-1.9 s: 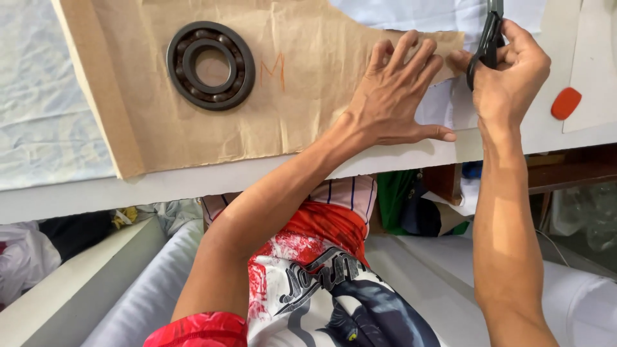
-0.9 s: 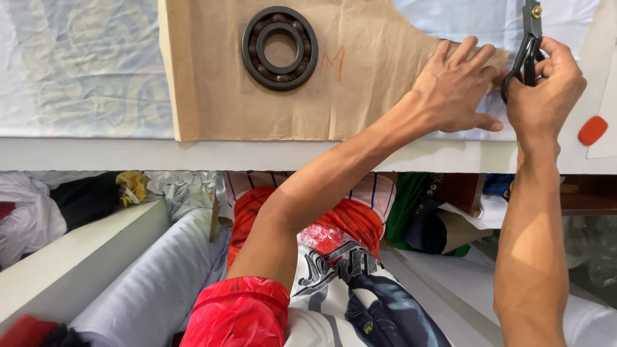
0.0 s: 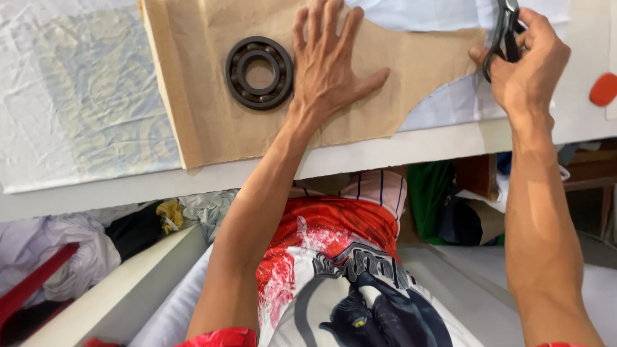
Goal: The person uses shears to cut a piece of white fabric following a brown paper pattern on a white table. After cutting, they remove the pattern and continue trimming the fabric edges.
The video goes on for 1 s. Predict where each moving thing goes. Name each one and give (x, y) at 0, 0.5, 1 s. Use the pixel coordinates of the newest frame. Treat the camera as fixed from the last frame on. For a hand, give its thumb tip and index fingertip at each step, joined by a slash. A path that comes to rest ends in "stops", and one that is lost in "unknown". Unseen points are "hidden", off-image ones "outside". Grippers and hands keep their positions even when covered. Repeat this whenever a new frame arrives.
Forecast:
black-handled shears: (507, 14) (544, 56) (512, 67)
right hand: (472, 49)/(514, 11) (564, 111)/(563, 53) (563, 113)/(536, 65)

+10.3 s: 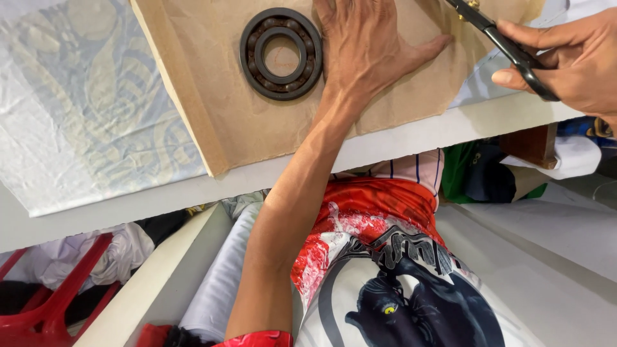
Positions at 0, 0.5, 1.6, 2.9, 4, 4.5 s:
black-handled shears: (485, 26) (470, 21) (456, 10) (451, 11) outside outside
right hand: (494, 73)/(498, 23) (481, 75)/(484, 20) (464, 68)/(463, 17) (440, 49)/outside (416, 15)/outside (437, 43)/outside

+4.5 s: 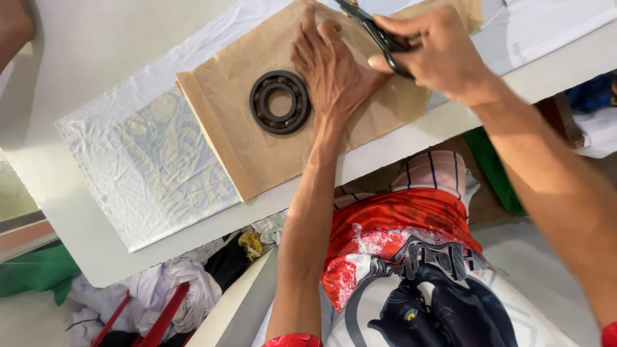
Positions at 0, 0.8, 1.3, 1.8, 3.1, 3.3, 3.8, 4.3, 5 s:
black-handled shears: (368, 24) (611, 75) (592, 84) (568, 110) (556, 126) (537, 127) (555, 48) outside outside
brown paper pattern: (307, 130) (307, 130) (307, 130) (319, 87) (311, 97) stops
left hand: (402, 59)/(335, 30) (394, 47)/(342, 22) (400, 25)/(354, 1) (474, 11)/outside (270, 145)/(263, 145) (245, 145)/(237, 145) (282, 126)/(273, 125) (193, 226)/(190, 231) (133, 242)/(152, 247)
right hand: (372, 67)/(368, 22) (560, 129)/(603, 96) (550, 136)/(592, 104) (565, 146)/(536, 140) (522, 161)/(562, 135) (509, 162)/(546, 137) (529, 98)/(573, 61) outside outside

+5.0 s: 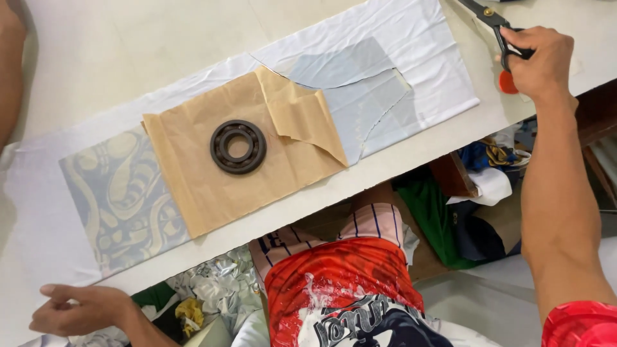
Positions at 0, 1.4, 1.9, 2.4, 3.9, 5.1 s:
black-handled shears: (492, 18) (486, 71) hidden hidden hidden hidden
black ball bearing weight: (238, 147) (238, 147) (238, 147) (238, 147) (238, 147) (226, 143)
white fabric offcut: (434, 63) hidden (389, 228) (221, 296) hidden hidden
left hand: (45, 289)/(66, 298) (95, 330)/(77, 328) (368, 249)/(377, 225) (239, 315)/(221, 326) (180, 248)/(181, 256) (135, 252)/(145, 252)

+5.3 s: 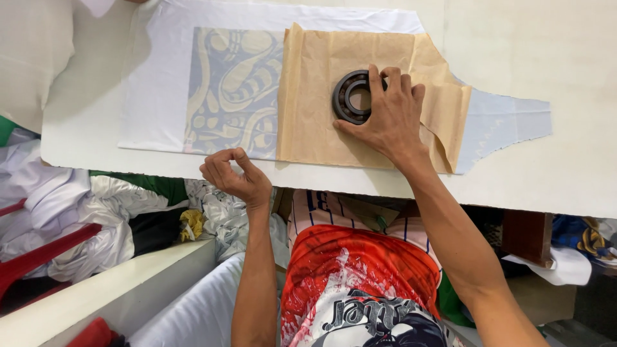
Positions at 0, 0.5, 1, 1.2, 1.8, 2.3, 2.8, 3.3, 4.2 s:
black ball bearing weight: (358, 97) (357, 94) (499, 18) (522, 25) (533, 29) stops
brown paper pattern: (357, 140) (357, 140) (357, 140) (357, 140) (357, 140) (372, 100) (334, 89) (324, 94) (319, 92)
right hand: (337, 125)/(372, 68) (333, 115)/(378, 63) (468, 18)/(531, 7) (489, 33)/(552, 16) (425, 96)/(466, 76) (452, 129)/(463, 133) (330, 104)/(342, 90) (347, 106)/(373, 105) (348, 94)/(368, 101)

